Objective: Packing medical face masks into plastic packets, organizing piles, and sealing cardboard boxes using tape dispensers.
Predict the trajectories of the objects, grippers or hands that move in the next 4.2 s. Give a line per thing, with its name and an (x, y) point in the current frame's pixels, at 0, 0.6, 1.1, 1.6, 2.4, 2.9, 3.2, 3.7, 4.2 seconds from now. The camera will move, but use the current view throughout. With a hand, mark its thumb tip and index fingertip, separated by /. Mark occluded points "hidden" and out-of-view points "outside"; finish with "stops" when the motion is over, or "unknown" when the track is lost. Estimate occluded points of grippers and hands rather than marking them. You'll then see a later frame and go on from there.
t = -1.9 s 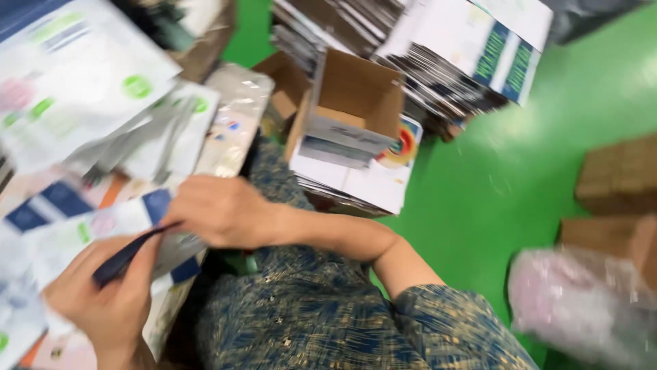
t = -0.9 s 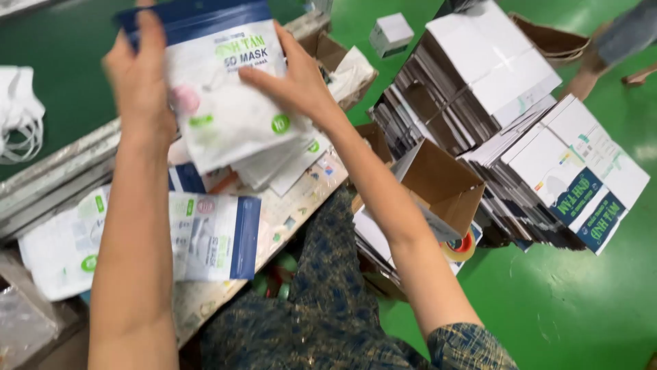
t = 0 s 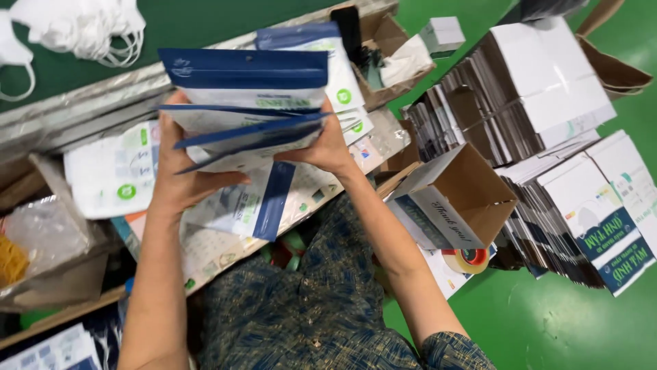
bunch of filled mask packets: (246, 113) (200, 203) (163, 234) (160, 192) (217, 197) (214, 191) (272, 160) (429, 171) (449, 215)
left hand: (249, 178)/(205, 102) (214, 251)/(187, 210) (160, 263)/(154, 221) (162, 232)/(152, 191) (171, 198)/(155, 170) (213, 215)/(172, 175) (266, 213)/(244, 156) (400, 164)/(396, 118) (427, 223)/(431, 223)
right hand: (277, 158)/(297, 89) (246, 236)/(247, 173) (205, 122)/(241, 73) (213, 137)/(224, 90) (260, 206)/(259, 149) (250, 219)/(243, 153) (294, 188)/(284, 150) (443, 202)/(445, 193) (439, 220)/(439, 201)

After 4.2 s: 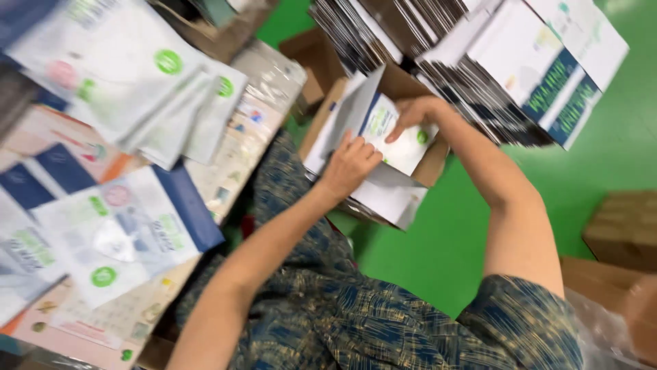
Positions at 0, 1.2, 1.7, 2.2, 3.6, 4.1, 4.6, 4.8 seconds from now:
stack of white face masks: hidden outside (244, 184) (109, 278) (237, 184) (148, 195) (159, 200) (103, 228)
white and blue mask packet: (128, 228) (128, 228) (128, 228) (128, 228) (65, 265) (99, 265) (126, 246) (114, 261)
left hand: (372, 159)/(375, 158) outside (100, 309)/(119, 238) (151, 283)/(83, 275) (148, 223)/(122, 218) (91, 258)/(71, 249) (158, 256)/(97, 210) (141, 271)/(91, 222)
right hand: (387, 144)/(382, 120) (225, 170)/(223, 85) (210, 187)/(208, 157) (168, 264)/(176, 161) (234, 230)/(239, 183) (152, 227)/(153, 200) (190, 219)/(183, 206) (168, 240)/(151, 227)

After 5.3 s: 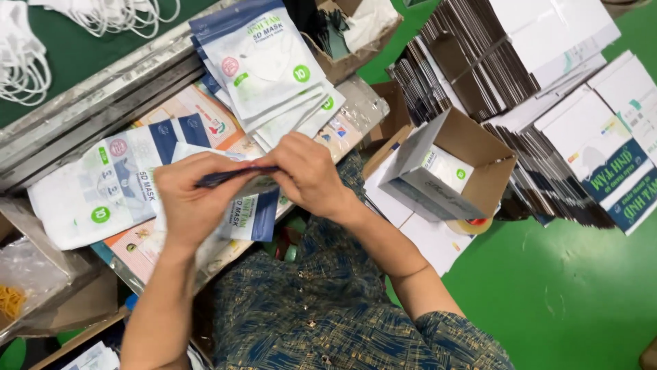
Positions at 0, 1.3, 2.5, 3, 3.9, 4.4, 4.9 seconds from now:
white and blue mask packet: (221, 185) (298, 74) stops
stack of white face masks: (108, 14) (244, 131) (263, 234) (345, 167) (254, 182) (263, 210) hidden
white and blue mask packet: (241, 216) (241, 216) (241, 216) (225, 203) (208, 189) (256, 214) (261, 208)
left hand: (252, 172)/(247, 164) (230, 147)/(206, 108) (263, 241)/(255, 219) (277, 197)/(261, 192) (211, 191)/(202, 174) (277, 241)/(267, 187) (234, 191)/(246, 172)
right hand: (265, 180)/(259, 158) (261, 124)/(260, 79) (249, 231)/(239, 183) (330, 188)/(338, 170) (255, 193)/(263, 164) (287, 231)/(283, 215) (303, 231)/(293, 222)

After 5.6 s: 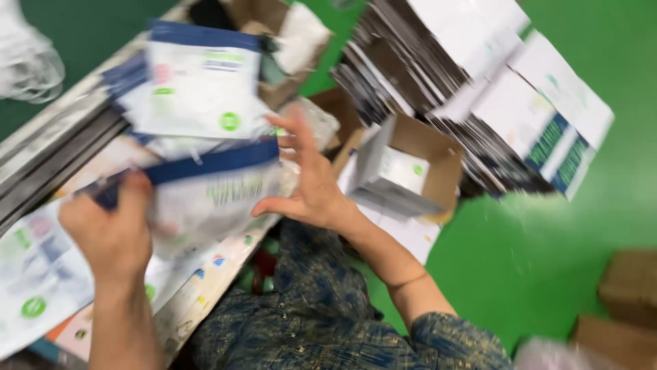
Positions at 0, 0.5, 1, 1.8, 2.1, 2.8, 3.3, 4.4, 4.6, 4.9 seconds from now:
white and blue mask packet: (200, 195) (184, 91) (163, 133) stops
stack of white face masks: (26, 57) outside (116, 152) (178, 274) (217, 270) (280, 217) (228, 239) (225, 244) hidden hidden
white and blue mask packet: hidden (147, 252) (147, 252) (147, 252) (147, 252) (131, 267) (132, 277) (214, 274) (191, 279) (182, 282)
left hand: (152, 169)/(156, 169) (61, 51)/outside (107, 164)/(99, 132) (203, 282)/(184, 269) (227, 276)/(195, 251) (187, 227)/(169, 220) (189, 250)/(182, 248) (213, 275)/(182, 238) (201, 272)/(178, 233) (203, 267)/(195, 248)
right hand: (249, 212)/(274, 133) (198, 97)/(200, 31) (162, 152)/(160, 83) (222, 260)/(230, 188) (228, 266)/(210, 222) (270, 243)/(277, 221) (227, 263)/(230, 231) (244, 250)/(243, 245) (225, 257)/(214, 250) (216, 270)/(197, 252)

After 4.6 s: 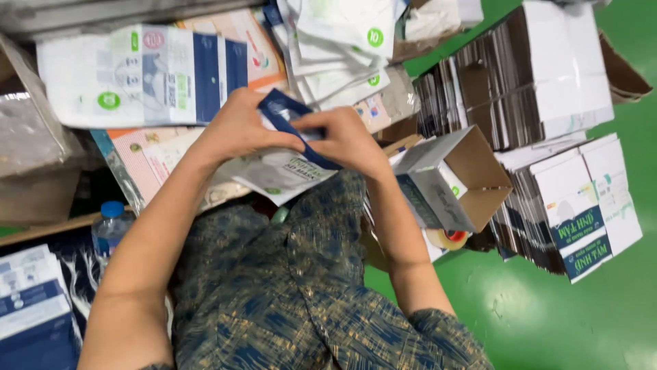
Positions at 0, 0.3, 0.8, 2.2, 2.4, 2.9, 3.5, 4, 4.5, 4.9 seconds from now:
white and blue mask packet: (282, 152) (290, 143) (322, 93) hidden hidden hidden hidden hidden hidden hidden
bunch of filled mask packets: hidden hidden hidden (213, 46) (211, 60) (223, 56) (229, 72) (286, 114) (365, 170) (464, 172)
white and blue mask packet: hidden hidden hidden (312, 21) (310, 19) (372, 16) hidden hidden hidden hidden
left hand: (294, 151)/(289, 110) (302, 147)/(302, 128) (305, 37)/(309, 35) (210, 93)/(212, 53) (199, 101)/(204, 63) (219, 99)/(210, 57) (194, 131)/(220, 87) (278, 157)/(242, 70) (415, 150)/(434, 93) (425, 206)/(419, 154)
right hand: (309, 155)/(303, 144) (314, 155)/(311, 130) (344, 105)/(383, 53) (318, 37)/(356, 1) (302, 59)/(356, 8) (397, 21)/(396, 4) (273, 107)/(321, 41) (305, 131)/(295, 97) (409, 174)/(426, 166) (480, 187)/(521, 170)

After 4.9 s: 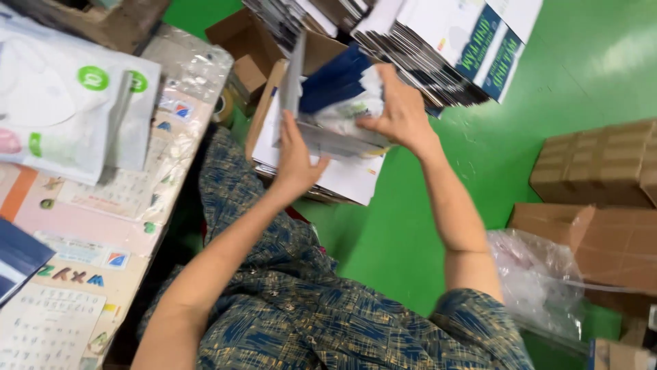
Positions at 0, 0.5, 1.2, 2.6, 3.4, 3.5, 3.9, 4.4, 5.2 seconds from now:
bunch of filled mask packets: (344, 95) (347, 90) (361, 114) stops
stack of white face masks: hidden outside outside (133, 301) (77, 229) (76, 227) (74, 231) (99, 226) hidden
white and blue mask packet: hidden outside outside outside outside outside (14, 283) (97, 236) (126, 245)
left hand: (331, 158)/(286, 112) (128, 127)/(70, 92) outside (153, 294)/(125, 269) outside outside (48, 257)/(44, 259) (105, 255)/(53, 222) (128, 240)/(111, 218)
right hand: (364, 107)/(391, 59) (350, 92)/(355, 69) (153, 164)/(136, 64) (149, 272)/(86, 256) (110, 250)/(104, 208) (107, 253)/(104, 214) (90, 238)/(86, 204) (149, 221)/(137, 210) (164, 225)/(150, 217)

